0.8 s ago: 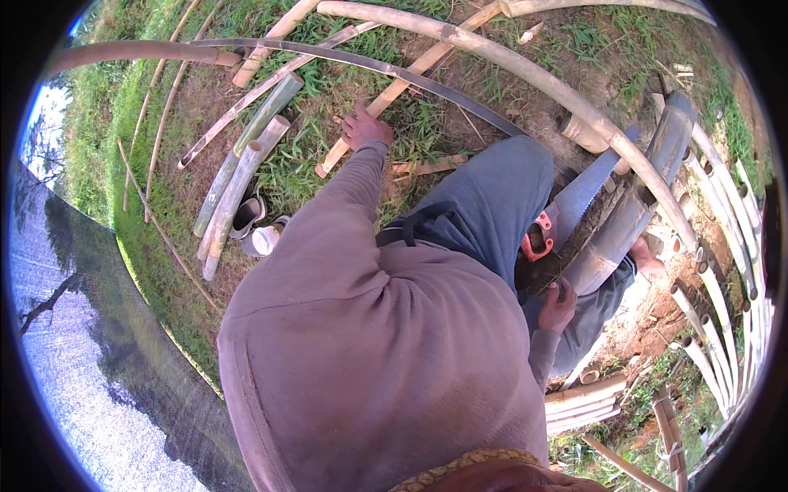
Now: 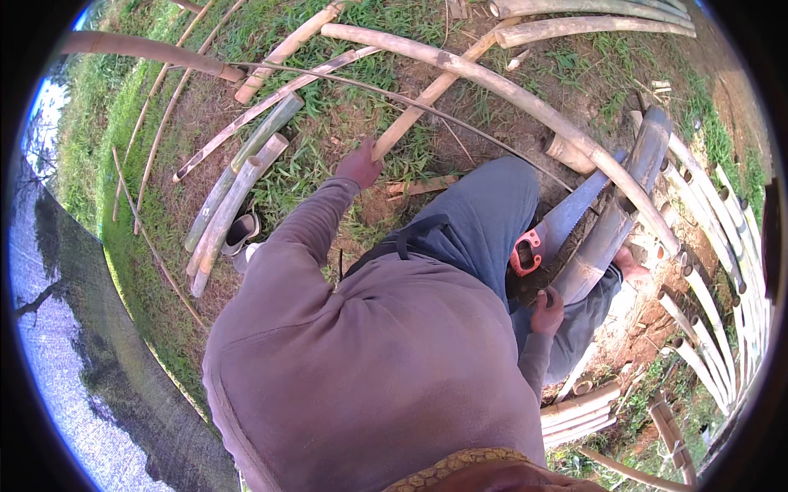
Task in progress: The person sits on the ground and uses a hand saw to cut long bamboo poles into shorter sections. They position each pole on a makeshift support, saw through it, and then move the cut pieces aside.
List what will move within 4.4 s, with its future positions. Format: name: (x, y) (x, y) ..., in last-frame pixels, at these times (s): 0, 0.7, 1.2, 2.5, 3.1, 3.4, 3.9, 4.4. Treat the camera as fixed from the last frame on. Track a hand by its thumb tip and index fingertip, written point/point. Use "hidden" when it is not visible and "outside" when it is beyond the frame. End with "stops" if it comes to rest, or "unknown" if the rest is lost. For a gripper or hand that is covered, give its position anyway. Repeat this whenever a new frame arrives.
split bamboo measuring strip: (261, 107) (261, 107) (277, 97) outside (530, 101) (487, 134) (516, 125) (505, 98)
thin orange-tan bamboo stick: (431, 93) (436, 104) (422, 121) stops
left hand: (381, 161)/(370, 144) (395, 143)/(378, 126) (380, 68)/(363, 52) outside (675, 303)/(682, 293) (581, 345)/(585, 338) (491, 114)/(482, 109) (467, 65)/(466, 65)
right hand: (541, 292)/(548, 288) (540, 294)/(547, 290) (536, 305)/(541, 303) (560, 288)/(563, 284) (683, 277)/(706, 261) (567, 266)/(565, 251) (597, 265)/(602, 247) (606, 229)/(620, 212)

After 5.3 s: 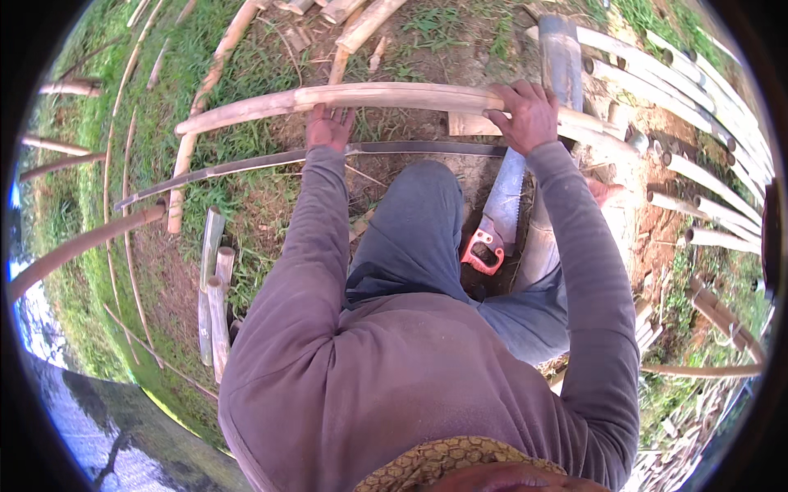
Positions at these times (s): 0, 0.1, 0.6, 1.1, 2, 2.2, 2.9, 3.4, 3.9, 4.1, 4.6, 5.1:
hand saw with orange handle: (502, 207) (502, 207) (502, 207) (502, 207) (502, 207) (502, 207) (502, 207) (502, 207) (496, 200) (499, 192) (538, 311) (571, 254)
split bamboo measuring strip: (357, 95) (373, 88) (417, 97) (367, 96) (351, 80) (340, 80) (365, 81) (419, 88) (414, 78) stops
long pale bamboo pole: (419, 101) (439, 102) (462, 107) (422, 105) (406, 91) (401, 87) (421, 92) (463, 99) stops
left hand: (317, 100)/(327, 92) (314, 100)/(323, 95) (437, 114)/(434, 73) (444, 120)/(437, 93) (313, 91)/(325, 82) (308, 88)/(321, 80) (306, 91)/(302, 87) (448, 110)/(452, 85) (446, 105)/(451, 78) (442, 101)/(450, 74) stops
right hand: (492, 114)/(494, 90) (490, 107)/(491, 85) (488, 113)/(491, 93) (490, 121)/(494, 98) (490, 119)/(496, 93) (479, 112)/(484, 87) (478, 109)/(483, 88) (481, 133)/(489, 116) (469, 259)/(474, 248) (467, 263)/(473, 251) (526, 371)/(543, 359) (540, 318)/(561, 307)

